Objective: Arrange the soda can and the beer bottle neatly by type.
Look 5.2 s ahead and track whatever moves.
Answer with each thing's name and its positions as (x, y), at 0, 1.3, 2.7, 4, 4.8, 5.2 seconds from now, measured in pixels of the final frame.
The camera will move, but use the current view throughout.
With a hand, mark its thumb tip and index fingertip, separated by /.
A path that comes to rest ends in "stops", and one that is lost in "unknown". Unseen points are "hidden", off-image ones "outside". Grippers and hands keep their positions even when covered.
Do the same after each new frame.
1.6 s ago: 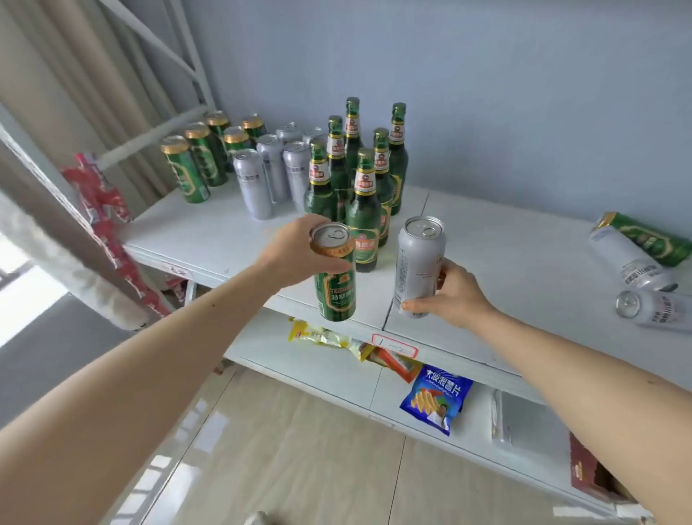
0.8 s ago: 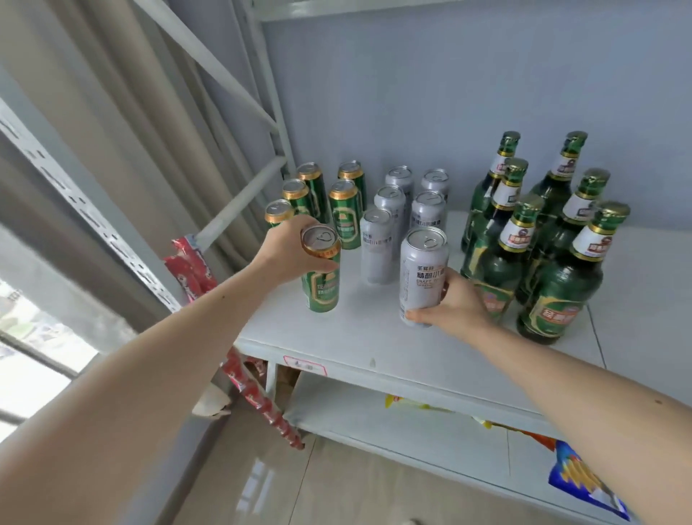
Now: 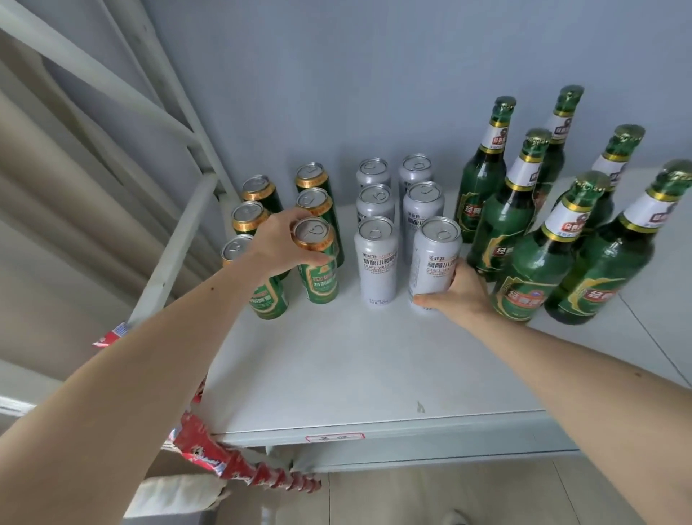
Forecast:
green can with gold rim: (317, 263) (315, 269) (317, 271) (332, 275) hidden hidden
silver-white can: (435, 263) (429, 261) (426, 258) (447, 254) hidden hidden
left hand: (330, 260)/(318, 221) (317, 269)/(323, 230) (316, 271)/(321, 231) (491, 356)/(492, 318) outside outside
right hand: (413, 300)/(433, 272) (414, 301)/(432, 264) (409, 294)/(438, 262) (565, 375)/(563, 347) outside outside

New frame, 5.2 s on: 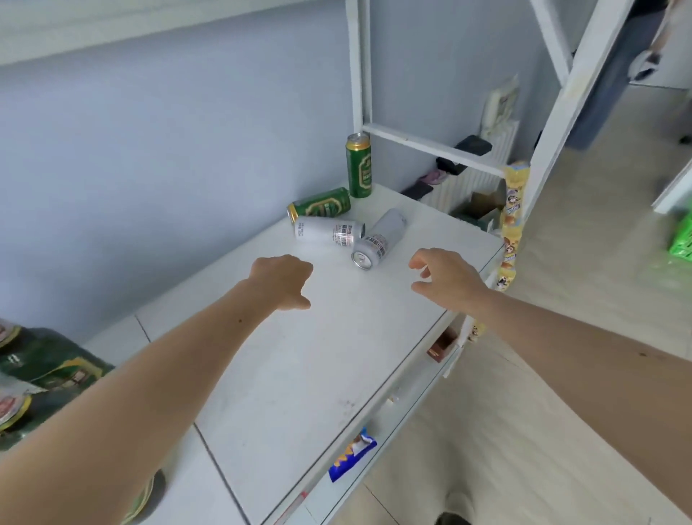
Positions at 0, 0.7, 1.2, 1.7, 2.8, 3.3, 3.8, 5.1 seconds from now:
green can with gold rim: (320, 205) (320, 205) (320, 205) (321, 205) (264, 201) (260, 213) (256, 226) (238, 233)
silver-white can: (329, 231) (329, 231) (326, 232) (325, 236) (323, 225) (314, 201) (304, 207) (285, 197)
left hand: (305, 296)/(301, 275) (312, 243)/(297, 224) (291, 234)/(279, 217) (296, 208)/(280, 204) (264, 201)/(257, 177) (263, 224)/(248, 193) (280, 253)/(263, 235) (276, 260)/(244, 255)
right hand: (413, 281)/(411, 263) (379, 221)/(373, 212) (344, 232)/(346, 215) (343, 247)/(347, 227) (342, 227)/(339, 207) (307, 199)/(313, 176) (296, 214)/(303, 193) (281, 209)/(281, 183)

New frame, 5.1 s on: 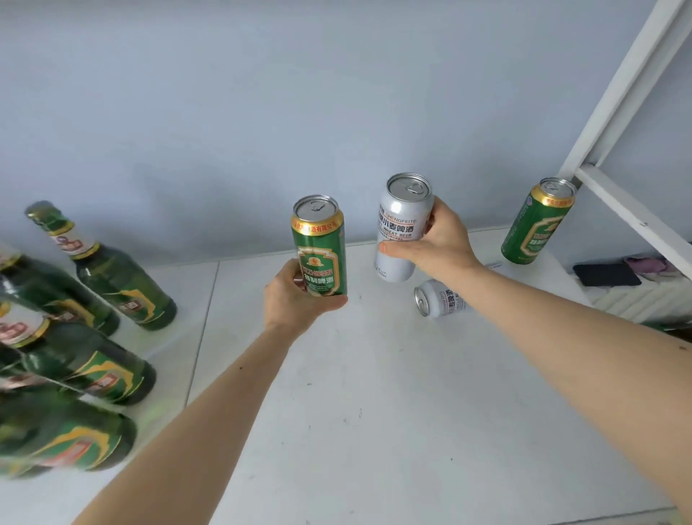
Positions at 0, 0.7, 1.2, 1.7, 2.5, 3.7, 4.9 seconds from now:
green can with gold rim: (320, 249) (181, 437) outside outside outside outside outside
silver-white can: (402, 227) (310, 343) outside outside outside outside outside
left hand: (345, 301)/(318, 273) (259, 466)/(203, 431) outside outside outside outside outside
right hand: (381, 247)/(403, 213) (293, 375)/(300, 309) outside/(87, 479) outside outside outside outside

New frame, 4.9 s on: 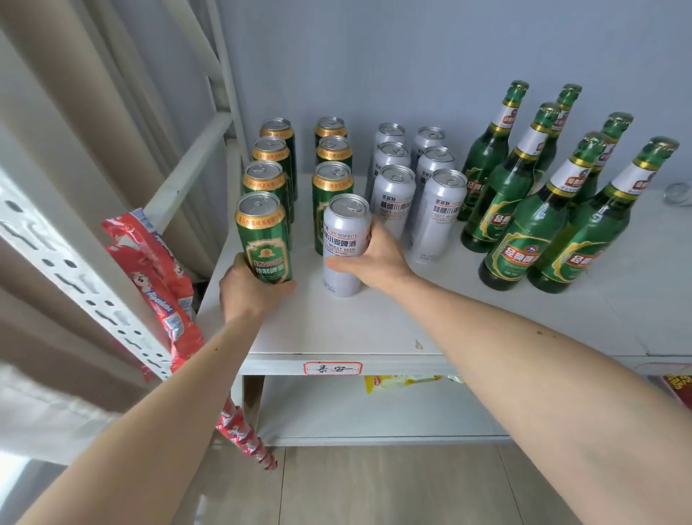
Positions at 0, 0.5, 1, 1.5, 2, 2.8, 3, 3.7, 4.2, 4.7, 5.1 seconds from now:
silver-white can: (346, 245) (353, 246) (398, 245) (399, 242) (398, 244) (397, 244) (394, 251) (394, 251) (394, 251) hidden hidden
left hand: (294, 281)/(262, 263) (294, 281)/(261, 262) (296, 281)/(261, 262) (295, 282)/(259, 263) (293, 281)/(260, 260) (286, 285)/(255, 267) (293, 292)/(249, 278) (548, 359)/(509, 345) outside outside outside/(688, 202)
right hand: (326, 264)/(348, 227) (335, 265)/(358, 225) (380, 263)/(400, 227) (372, 263)/(396, 224) (383, 263)/(399, 227) (382, 266)/(408, 229) (393, 277)/(416, 241) (613, 337)/(603, 310) outside outside outside

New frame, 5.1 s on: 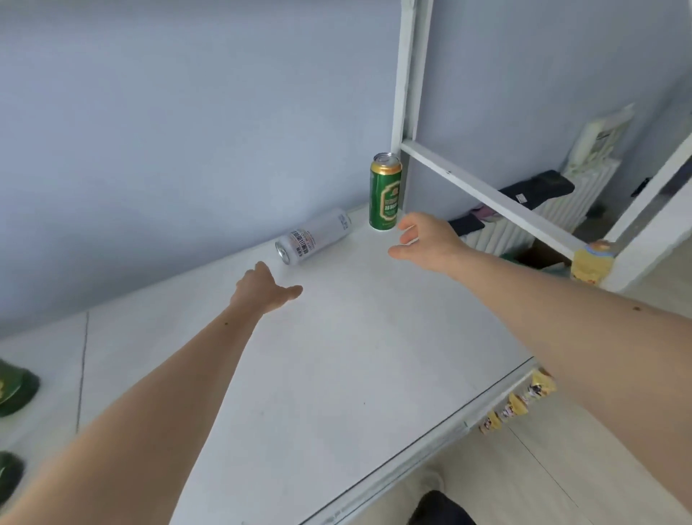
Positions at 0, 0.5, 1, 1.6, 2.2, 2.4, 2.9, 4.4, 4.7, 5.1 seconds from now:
silver-white can: (314, 237) (314, 237) (311, 235) (275, 233) (268, 249) (265, 253) (191, 324) hidden outside outside
green can with gold rim: (385, 192) (385, 192) (386, 190) (379, 208) (363, 235) (366, 246) (327, 292) outside outside outside
left hand: (299, 287)/(265, 273) (314, 263)/(279, 236) (309, 254)/(291, 235) (275, 231)/(257, 203) (281, 245)/(263, 214) (275, 248)/(255, 219) (198, 320)/(163, 280) unknown
right hand: (389, 249)/(398, 227) (377, 209)/(399, 180) (370, 224)/(390, 202) (362, 236)/(378, 216) (345, 269)/(362, 243) (347, 282)/(364, 256) (306, 347)/(325, 304) outside outside outside

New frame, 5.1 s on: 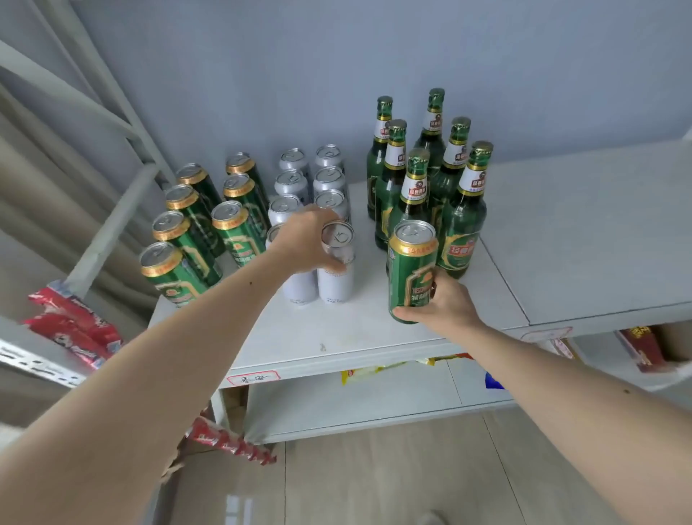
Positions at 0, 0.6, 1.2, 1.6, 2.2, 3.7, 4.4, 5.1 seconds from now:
green can with gold rim: (412, 272) (399, 280) (348, 301) (277, 304) (243, 280) (245, 272) (221, 279) (221, 279)
left hand: (345, 269)/(336, 234) (343, 268)/(340, 228) (272, 281)/(262, 230) (206, 341)/(203, 312) (200, 349)/(184, 333) (204, 349)/(185, 331) (163, 289)/(139, 271) (177, 268)/(157, 246)
right hand: (393, 313)/(412, 278) (378, 319)/(400, 285) (330, 342)/(353, 309) (256, 346)/(283, 314) (223, 315)/(255, 292) (234, 311)/(269, 290) (205, 258)/(226, 223) (199, 270)/(228, 247)

